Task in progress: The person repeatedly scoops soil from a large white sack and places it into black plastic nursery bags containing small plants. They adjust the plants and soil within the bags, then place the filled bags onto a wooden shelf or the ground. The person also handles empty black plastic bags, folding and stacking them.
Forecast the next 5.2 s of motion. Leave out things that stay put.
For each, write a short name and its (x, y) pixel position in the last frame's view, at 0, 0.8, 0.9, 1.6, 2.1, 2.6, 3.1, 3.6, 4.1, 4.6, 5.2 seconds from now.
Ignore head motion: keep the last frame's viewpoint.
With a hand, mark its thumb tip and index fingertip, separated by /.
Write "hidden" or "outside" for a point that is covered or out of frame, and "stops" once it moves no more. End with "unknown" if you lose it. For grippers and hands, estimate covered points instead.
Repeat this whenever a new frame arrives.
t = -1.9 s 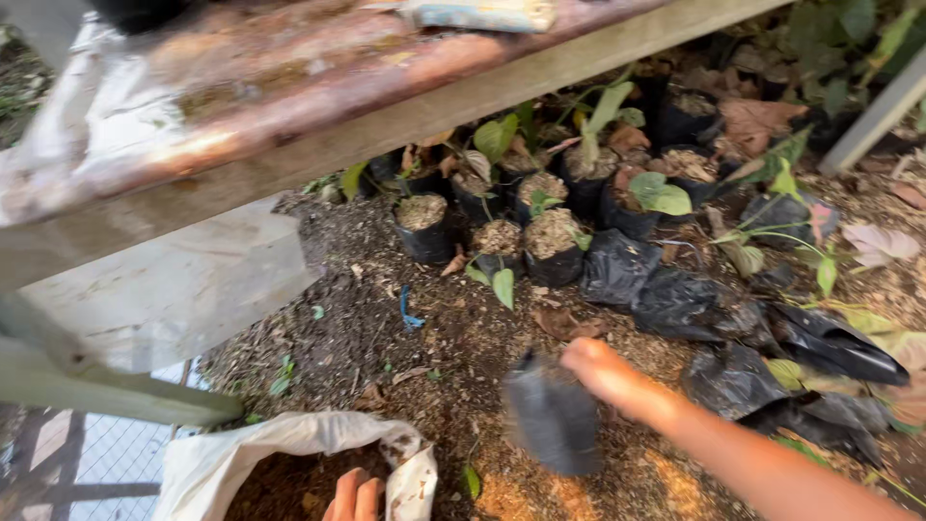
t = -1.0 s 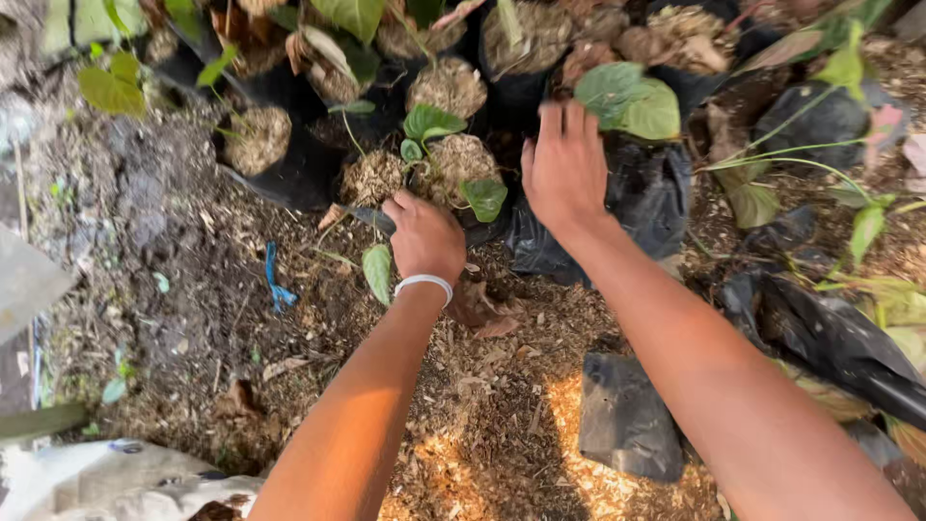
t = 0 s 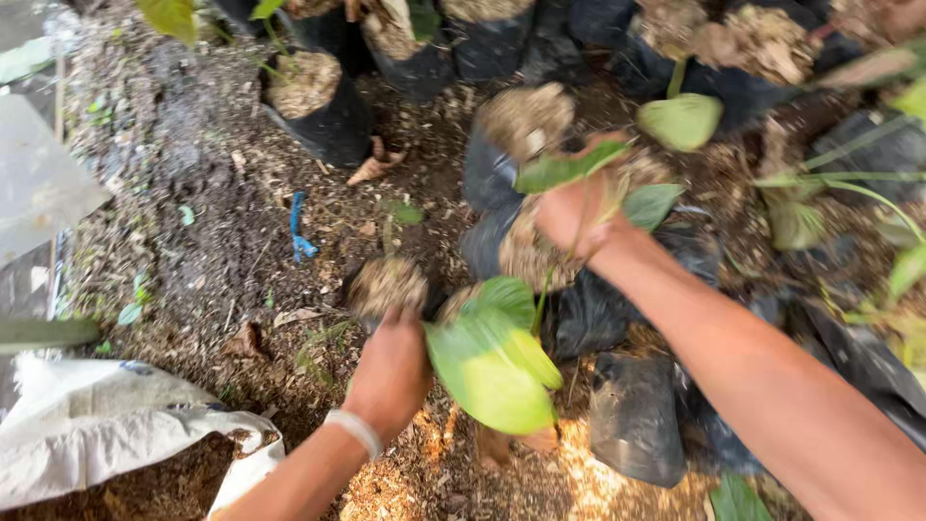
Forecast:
black nursery bag: (388, 292) (371, 448) (370, 445) (345, 490) (307, 508) (299, 517) outside (323, 516) (331, 466) outside outside
small-leaved seedling: (391, 239) (373, 370) (379, 365) (319, 412) (294, 435) (271, 432) (207, 430) (738, 114) outside stops
black nursery bag: (470, 318) outside stops
broad-leaved seedling: (492, 347) outside stops
black nursery bag: (532, 253) (444, 452) stops
long-stemmed seedling: (567, 217) (411, 488) stops
black nursery bag with mulch: (518, 137) (410, 337) stops
black nursery bag with green and brown leaves: (622, 195) (518, 434) stops
left hand: (426, 359)/(423, 325) (341, 474)/(336, 430) (341, 469)/(337, 435) (315, 450)/(307, 438) (310, 441)/(307, 428) (214, 385)/(286, 415) (179, 400)/(318, 399) (344, 471)/(349, 461) outside/(358, 500) outside outside
right hand: (560, 210)/(558, 208) (562, 428)/(559, 379) (448, 492)/(447, 446) (344, 432)/(360, 417) (303, 480)/(296, 448) (306, 444)/(312, 435) (258, 444)/(276, 425) (749, 228)/(725, 210) outside (464, 516)/(435, 520) outside

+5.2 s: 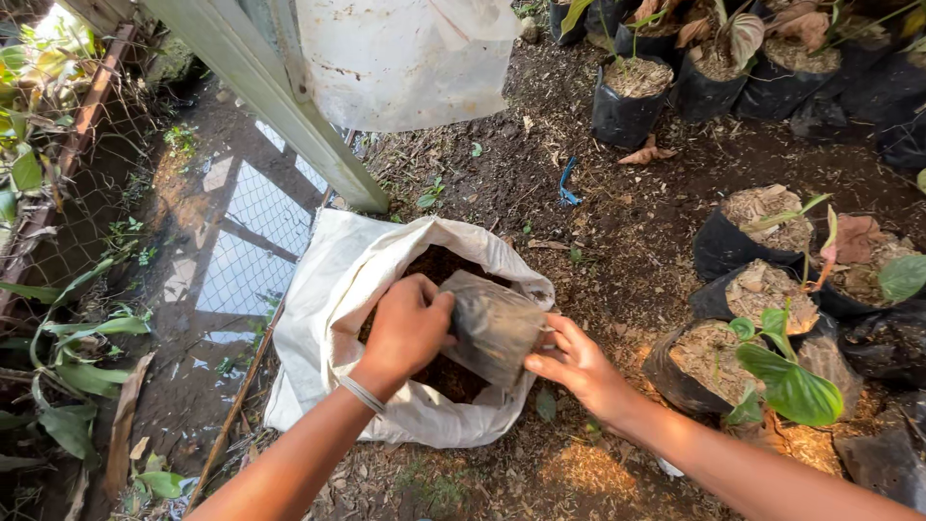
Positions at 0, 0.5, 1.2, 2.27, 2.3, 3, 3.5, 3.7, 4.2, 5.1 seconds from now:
black nursery bag: (492, 327) (396, 299) (460, 300) outside stops
black nursery bag: (705, 369) (705, 369) (705, 369) (702, 402) (704, 402) (696, 402) (698, 404) (713, 398) (708, 387) (679, 372)
broad-leaved seedling: (760, 365) (760, 365) (760, 365) (714, 380) (711, 378) (726, 363) (756, 366) (783, 355) outside outside
left hand: (451, 295)/(442, 311) (484, 270)/(461, 240) (553, 256)/(527, 219) (689, 375)/(696, 350) (691, 373)/(698, 350) (695, 362)/(683, 314) (703, 375)/(701, 359) (710, 380)/(703, 353) (680, 373)/(669, 370) (649, 415)/(649, 396)
right hand: (527, 361)/(530, 314) (431, 353)/(433, 322) (497, 335)/(495, 319) (773, 385)/(769, 375) (755, 390)/(752, 378) (728, 362)/(704, 356) (715, 393)/(726, 354) (728, 369)/(736, 343) (869, 269)/(855, 278) (744, 415)/(730, 419)

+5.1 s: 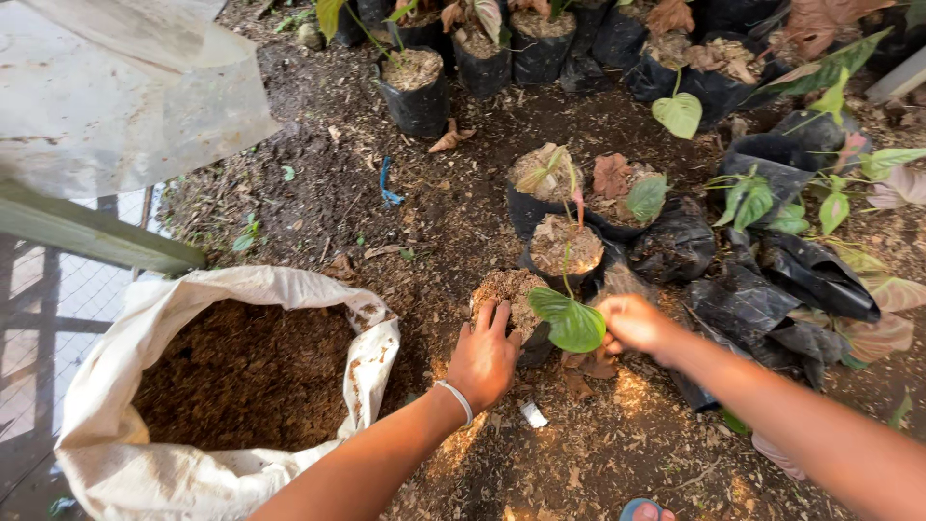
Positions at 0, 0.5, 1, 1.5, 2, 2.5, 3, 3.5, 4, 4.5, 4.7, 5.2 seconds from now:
black nursery bag: (514, 311) (483, 345) (314, 348) (247, 375) (294, 402) (264, 366) (245, 341) (183, 324) (413, 290) (613, 304) stops
black nursery bag: (564, 252) (564, 252) (564, 252) (564, 252) (564, 252) (564, 252) (564, 252) (564, 252) (564, 252) (586, 245) (581, 237) (579, 238)
long-stemmed seedling: (570, 246) (570, 246) (570, 246) (570, 246) (570, 246) (570, 246) (570, 246) (570, 246) (570, 246) (570, 246) (604, 228) (609, 235)
left hand: (509, 357)/(506, 339) (483, 374)/(471, 374) (259, 342)/(276, 357) (314, 342)/(279, 322) (302, 348)/(269, 324) (255, 293)/(230, 272) (211, 262)/(201, 244) (175, 220)/(168, 204) (386, 253)/(381, 240) (543, 297)/(541, 299) (551, 270)/(549, 254) (577, 261)/(573, 242)
right hand: (597, 321)/(589, 329) (541, 341)/(521, 346) (359, 364)/(366, 322) (315, 396)/(316, 364) (345, 385)/(338, 342) (310, 330)/(307, 323) (302, 304)/(299, 303) (294, 381)/(282, 335) (401, 411)/(382, 378) (613, 269)/(617, 253) (589, 247)/(595, 231) (596, 249)/(583, 241)

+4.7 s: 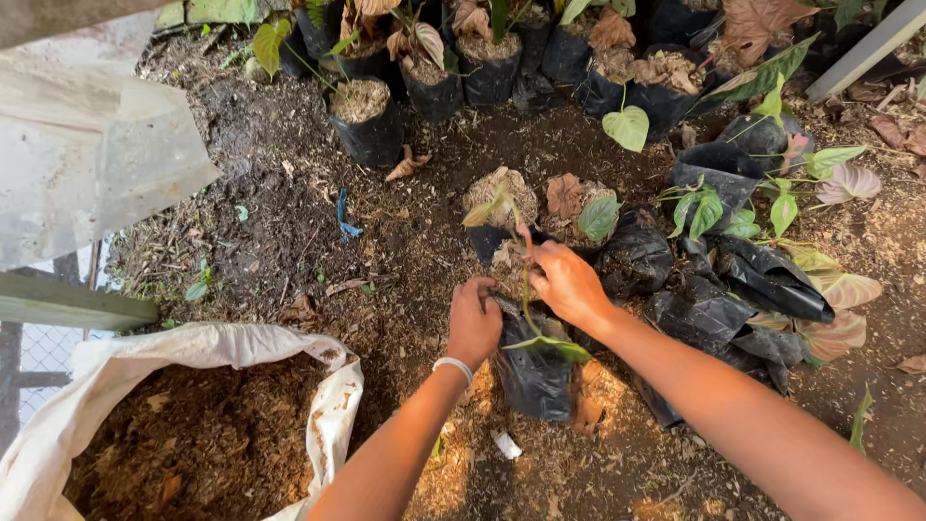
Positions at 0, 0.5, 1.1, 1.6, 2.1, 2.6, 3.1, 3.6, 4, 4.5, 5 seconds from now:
black nursery bag: (514, 272) (511, 273) (513, 283) (523, 292) (526, 296) (526, 295) (539, 310) (516, 312) (459, 341) (172, 470) (116, 504)
long-stemmed seedling: (527, 268) (536, 273) (570, 266) (558, 279) (580, 263) (595, 291) (613, 283) (588, 279) (501, 256) (86, 319) (103, 325)
left hand: (495, 302)/(492, 285) (520, 291)/(513, 271) (533, 295)/(525, 276) (537, 306)/(525, 281) (541, 307)/(528, 284) (545, 307)/(528, 277) (541, 327)/(524, 281) (535, 351)/(479, 312) (488, 362)/(440, 330) (153, 520)/(200, 475) outside
right hand: (530, 275)/(533, 256) (538, 275)/(525, 268) (536, 282)/(533, 278) (547, 287)/(543, 279) (552, 276)/(549, 267) (549, 285)/(554, 280) (554, 294)/(552, 291) (545, 275)/(543, 272) (487, 263)/(488, 263) (165, 346)/(189, 353) (186, 371)/(205, 380)

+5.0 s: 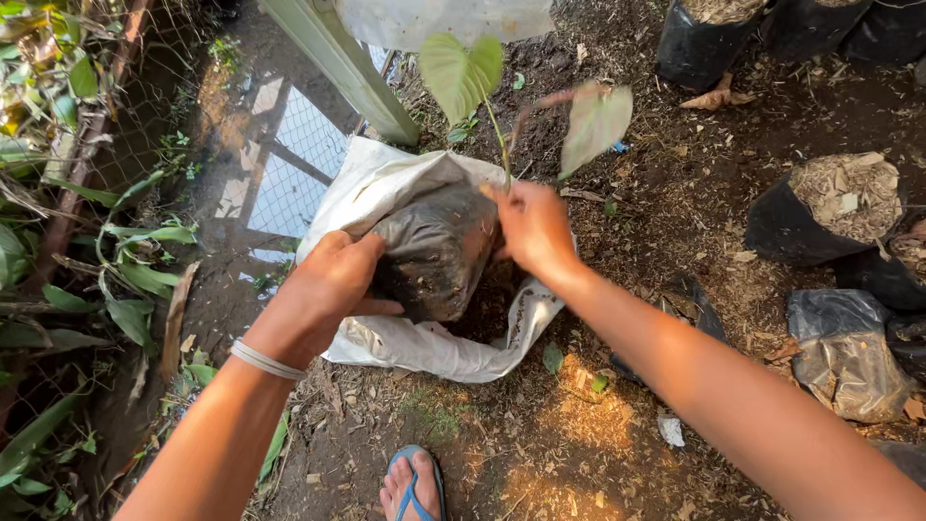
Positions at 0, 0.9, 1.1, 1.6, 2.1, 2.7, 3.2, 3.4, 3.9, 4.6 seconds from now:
black nursery bag: (680, 330) (680, 330) (680, 330) (680, 330) (680, 330) (680, 330) (680, 330) (680, 330) (680, 330) (704, 393)
black nursery bag: (431, 253) (440, 229) (464, 224) (451, 180) (433, 181) (517, 104) (535, 124) (561, 129) (795, 363) (849, 483)
long-stemmed seedling: (514, 123) (602, 205) (598, 215) (573, 221) (451, 243) (605, 197) (710, 186) (753, 170) outside outside
left hand: (384, 230)/(384, 263) (405, 216)/(384, 192) (465, 196)/(431, 184) (462, 132)/(416, 131) (448, 106)/(406, 126) (447, 19)/(395, 88) (510, 38)/(453, 81) (544, 42)/(486, 76) (759, 306)/(716, 313) (688, 394)/(690, 389)
right hand: (492, 197)/(494, 213) (532, 237)/(544, 236) (508, 227)/(514, 230) (504, 234)/(510, 215) (421, 242)/(427, 237) (542, 194)/(512, 199) (659, 186)/(604, 200) (707, 174)/(640, 189) outside (851, 293)/(846, 262)

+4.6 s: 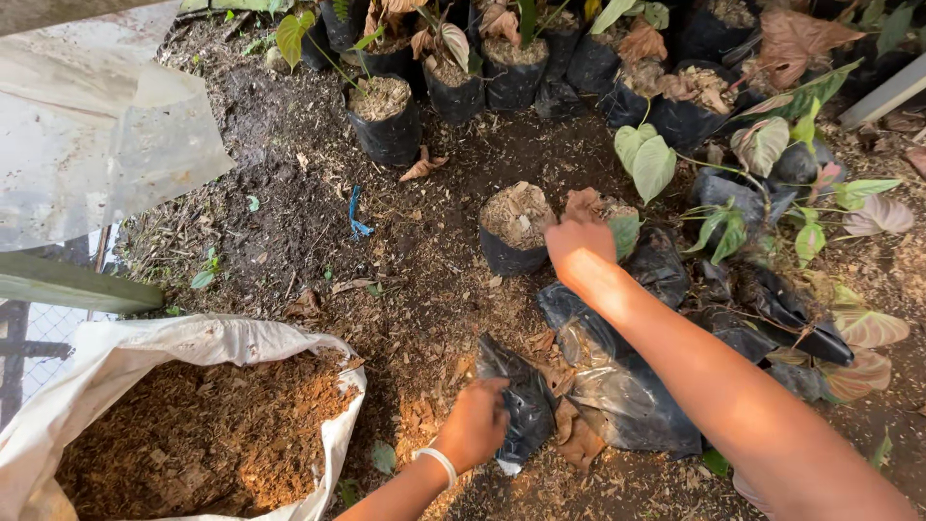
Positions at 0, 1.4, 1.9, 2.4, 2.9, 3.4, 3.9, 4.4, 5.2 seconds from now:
black nursery bag with mulch: (515, 227) (515, 227) (515, 227) (515, 227) (515, 227) (515, 227) (515, 227) (467, 356) (204, 405)
left hand: (508, 407)/(509, 399) (498, 188)/(531, 196) (576, 153)/(614, 172) unknown

